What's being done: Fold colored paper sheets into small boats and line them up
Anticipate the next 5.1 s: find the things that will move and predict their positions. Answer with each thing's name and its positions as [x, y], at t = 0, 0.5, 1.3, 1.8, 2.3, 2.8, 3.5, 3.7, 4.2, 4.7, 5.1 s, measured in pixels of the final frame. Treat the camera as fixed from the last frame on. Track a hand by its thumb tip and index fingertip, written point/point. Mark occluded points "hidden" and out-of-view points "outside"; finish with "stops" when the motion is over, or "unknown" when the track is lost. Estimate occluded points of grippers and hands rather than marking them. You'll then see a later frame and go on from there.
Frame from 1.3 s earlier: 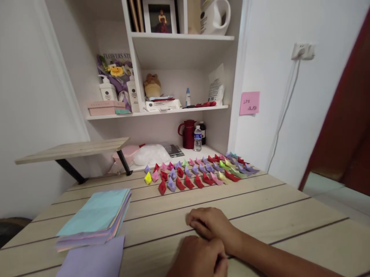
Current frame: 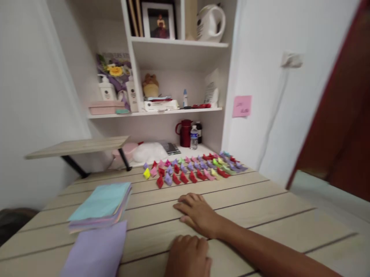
creased lavender paper sheet: [97, 251] [97, 251] [101, 261] [163, 269] [174, 261] [175, 261] [176, 260] [176, 260] [177, 261] [202, 211] [210, 222]
red paper sheet: hidden hidden outside hidden hidden hidden hidden hidden hidden [174, 247] [164, 253]
left hand: [206, 256]/[204, 255] outside outside/[99, 268] outside/[167, 262] outside/[165, 251] outside/[166, 251] outside/[166, 250] outside/[166, 250] outside/[166, 250] outside/[156, 240] outside/[188, 251]
right hand: [180, 220]/[174, 208] [180, 222]/[173, 211] [181, 223]/[174, 211] [185, 208]/[180, 204] [191, 210]/[192, 219] [189, 213]/[194, 225] [189, 241]/[182, 225] [191, 253]/[176, 228] [185, 241]/[173, 220] [200, 191]/[196, 184] [202, 197]/[198, 192]

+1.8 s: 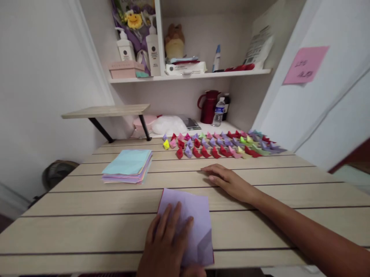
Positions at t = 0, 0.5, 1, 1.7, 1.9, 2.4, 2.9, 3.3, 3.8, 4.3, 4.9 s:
creased lavender paper sheet: [185, 223] [194, 219] [196, 220] [197, 219] [197, 219] [198, 220] [226, 183] [235, 194] [223, 198] [222, 203] [216, 202]
red paper sheet: hidden hidden hidden hidden hidden hidden [198, 209] [188, 212] [105, 235] [98, 218] [104, 216]
left hand: [192, 258]/[188, 218] [183, 234]/[186, 210] [187, 234]/[187, 210] [188, 234]/[187, 209] [187, 234]/[187, 210] [187, 234]/[187, 209] [182, 229]/[180, 199] [216, 251]/[213, 215] [113, 258]/[124, 228] [117, 226]/[122, 215] [128, 170]/[129, 160]
right hand: [208, 177]/[201, 173] [214, 180]/[214, 189] [213, 183]/[217, 193] [214, 207]/[205, 191] [217, 217]/[200, 193] [211, 206]/[196, 186] [228, 163]/[222, 157] [230, 169]/[224, 164] [223, 173]/[217, 174] [222, 174]/[216, 178] [223, 175]/[223, 173]

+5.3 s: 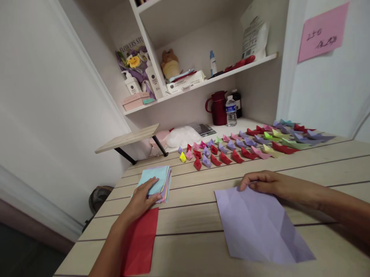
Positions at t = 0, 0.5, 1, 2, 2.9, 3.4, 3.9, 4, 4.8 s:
left hand: [160, 195]/[159, 180] [157, 185]/[156, 180] [154, 184]/[152, 180] [157, 188]/[156, 181] [160, 195]/[158, 182] [157, 190]/[159, 183] [156, 187]/[156, 182] [151, 183]/[152, 182] [147, 181]/[148, 179]
right hand: [246, 186]/[240, 192] [222, 176]/[217, 178] [168, 175]/[165, 177] [172, 182]/[163, 186] [173, 185]/[160, 186] [166, 178]/[166, 177] [172, 184]/[160, 184] [169, 179]/[165, 175] [171, 180]/[163, 177]

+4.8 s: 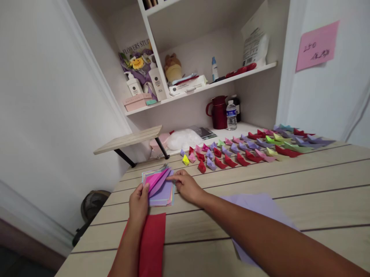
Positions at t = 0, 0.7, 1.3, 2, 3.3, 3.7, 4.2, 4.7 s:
right hand: [175, 183]/[167, 180] [169, 182]/[168, 178] [169, 182]/[168, 178] [174, 184]/[165, 185] [177, 186]/[163, 185] [173, 194]/[165, 189] [170, 185]/[171, 179] [169, 192]/[170, 184]

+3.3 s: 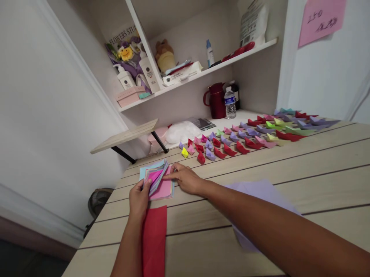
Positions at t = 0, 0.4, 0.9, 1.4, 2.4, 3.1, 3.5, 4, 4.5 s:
right hand: [177, 179]/[163, 179] [173, 187]/[165, 183] [170, 179]/[170, 173] [169, 185]/[169, 177] [165, 180]/[166, 175] [164, 175]/[164, 171] [162, 177]/[162, 174] [173, 192]/[164, 179] [163, 182]/[166, 179]

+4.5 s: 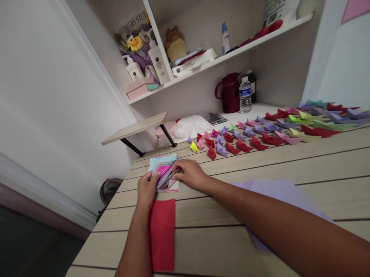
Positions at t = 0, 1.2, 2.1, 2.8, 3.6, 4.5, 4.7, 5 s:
stack of colored paper sheets: [165, 174] [164, 173] [164, 173] [163, 174] [151, 177] stops
left hand: [161, 172]/[160, 170] [161, 173]/[161, 171] [155, 171]/[153, 169] [157, 171]/[155, 169] [132, 176]/[131, 175] unknown
right hand: [171, 175]/[174, 172] [178, 167]/[177, 163] [180, 161]/[179, 158] [177, 166]/[176, 167] [172, 185]/[165, 175] [167, 190]/[166, 191] [167, 201]/[162, 187] [165, 189]/[160, 184]

